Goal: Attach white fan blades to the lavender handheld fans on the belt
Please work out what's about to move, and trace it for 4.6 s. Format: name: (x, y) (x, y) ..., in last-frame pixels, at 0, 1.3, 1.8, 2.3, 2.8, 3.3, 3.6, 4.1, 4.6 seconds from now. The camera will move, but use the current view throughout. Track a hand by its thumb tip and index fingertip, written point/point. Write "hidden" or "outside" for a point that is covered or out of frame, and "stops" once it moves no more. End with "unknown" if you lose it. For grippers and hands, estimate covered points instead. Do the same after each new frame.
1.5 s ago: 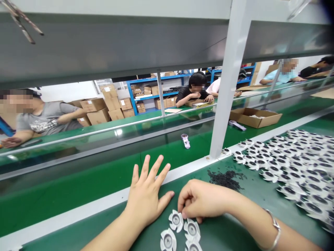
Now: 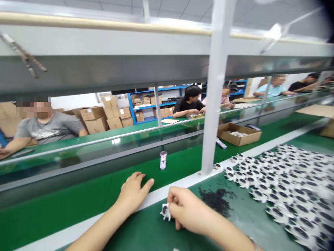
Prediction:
lavender handheld fan: (163, 160) (160, 185) (159, 186) (158, 188) (159, 189) (143, 175) (133, 175) (137, 177) (137, 177)
lavender handheld fan: (221, 143) (221, 143) (221, 143) (221, 143) (221, 143) (221, 143) (221, 143) (186, 150) (162, 166)
white fan blade: (166, 211) (167, 189) (167, 190) (164, 191) (167, 193) (149, 174) (146, 173) (141, 173) (141, 173)
white fan blade: outside outside outside outside outside outside outside (160, 238) (158, 218)
left hand: (152, 178)/(146, 174) (160, 196)/(162, 176) (159, 197)/(162, 175) (158, 197)/(162, 176) (160, 201)/(168, 181) (146, 177)/(144, 165) (133, 176)/(129, 167) (189, 160)/(187, 155) (153, 170)/(153, 164)
right hand: (173, 207)/(171, 208) (173, 186)/(174, 181) (174, 188)/(174, 183) (173, 189)/(174, 183) (174, 186)/(178, 175) (163, 211)/(158, 207) outside (171, 232)/(167, 237) (168, 218)/(166, 219)

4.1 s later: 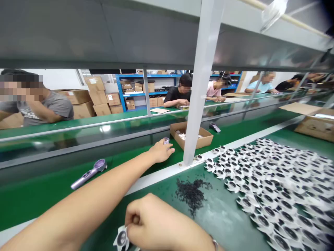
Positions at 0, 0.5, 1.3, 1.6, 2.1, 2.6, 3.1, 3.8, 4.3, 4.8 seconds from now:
lavender handheld fan: (166, 142) (130, 160) (142, 171) (147, 172) (152, 171) (156, 171) (162, 176) (107, 159) (27, 190) (27, 190)
lavender handheld fan: (215, 128) (215, 128) (215, 128) (215, 128) (215, 128) (215, 128) (215, 128) (215, 128) (215, 128) (189, 141)
white fan blade: (122, 238) (122, 217) (141, 182) (142, 184) (144, 183) (145, 184) (154, 184) hidden hidden hidden
white fan blade: outside outside outside outside outside outside outside outside (135, 217) (134, 202)
left hand: (171, 152)/(169, 146) (131, 163)/(132, 156) (131, 181)/(136, 169) (128, 182)/(135, 166) (126, 182)/(135, 167) (126, 185)/(133, 171) (130, 186)/(138, 180) (109, 164)/(96, 155) (178, 140)/(174, 135) (190, 128)/(188, 130)
right hand: (136, 231)/(129, 237) (134, 216)/(132, 218) (145, 180)/(146, 180) (146, 179)/(145, 181) (146, 178)/(148, 176) (145, 179)/(146, 177) (148, 177)/(157, 166) (147, 242)/outside (146, 213)/(139, 219) unknown

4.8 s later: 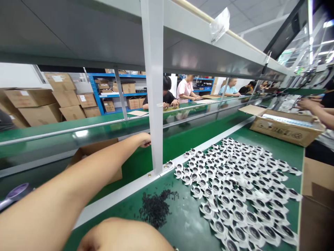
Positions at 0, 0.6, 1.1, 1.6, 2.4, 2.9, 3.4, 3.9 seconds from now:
lavender handheld fan: (127, 163) (49, 217) (57, 224) (52, 227) (55, 245) (76, 189) (83, 168) (53, 182)
white fan blade: outside (51, 234) (58, 234) (53, 236) outside hidden hidden hidden
small open cardboard box: (97, 162) (97, 162) (97, 162) (97, 162) (97, 162) (97, 162) (97, 162) outside
bunch of white fan blades: (58, 187) (58, 187) (58, 187) (58, 187) (58, 187) (58, 187) (58, 187) (48, 189)
left hand: (161, 135)/(160, 136) (53, 225)/(69, 202) (50, 238)/(71, 204) (46, 238)/(70, 204) outside/(61, 232) outside unknown

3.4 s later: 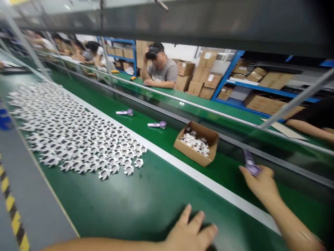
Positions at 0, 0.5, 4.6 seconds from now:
lavender handheld fan: (250, 164) (175, 130) (175, 130)
left hand: outside outside/(178, 235) unknown
right hand: (240, 165)/(247, 164) (200, 145)/(203, 148) outside

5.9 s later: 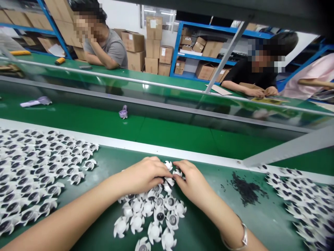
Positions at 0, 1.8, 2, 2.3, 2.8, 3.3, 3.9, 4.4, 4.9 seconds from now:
bunch of white fan blades: (152, 208) (151, 206) (149, 205) (149, 205) (149, 205) (143, 206) (140, 205) (142, 204) (144, 206)
left hand: (164, 180)/(173, 179) (131, 210)/(134, 204) (128, 206)/(137, 205) (130, 214)/(136, 216) (139, 196)/(147, 192) (132, 176)/(133, 170) (133, 188)/(129, 183) (123, 196)/(129, 190) (114, 188)/(114, 185)
right hand: (177, 175)/(172, 166) (179, 235)/(174, 232) unknown

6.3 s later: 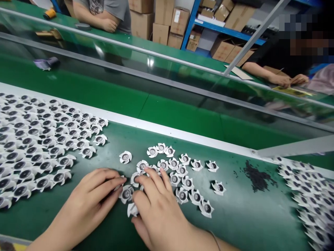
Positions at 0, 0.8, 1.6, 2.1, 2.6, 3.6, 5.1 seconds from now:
bunch of white fan blades: (167, 178) (168, 182) (189, 178) (201, 176) (202, 171) (195, 174) (182, 176)
lavender handheld fan: hidden hidden hidden hidden (305, 138) (305, 138) (251, 127)
left hand: (115, 189)/(124, 183) (149, 217)/(164, 160) unknown
right hand: (132, 212)/(134, 202) (187, 191)/(197, 155) (226, 188)/(238, 167) (227, 187)/(238, 167) (230, 190)/(238, 169) (248, 184)/(243, 186) (242, 128)/(241, 138)

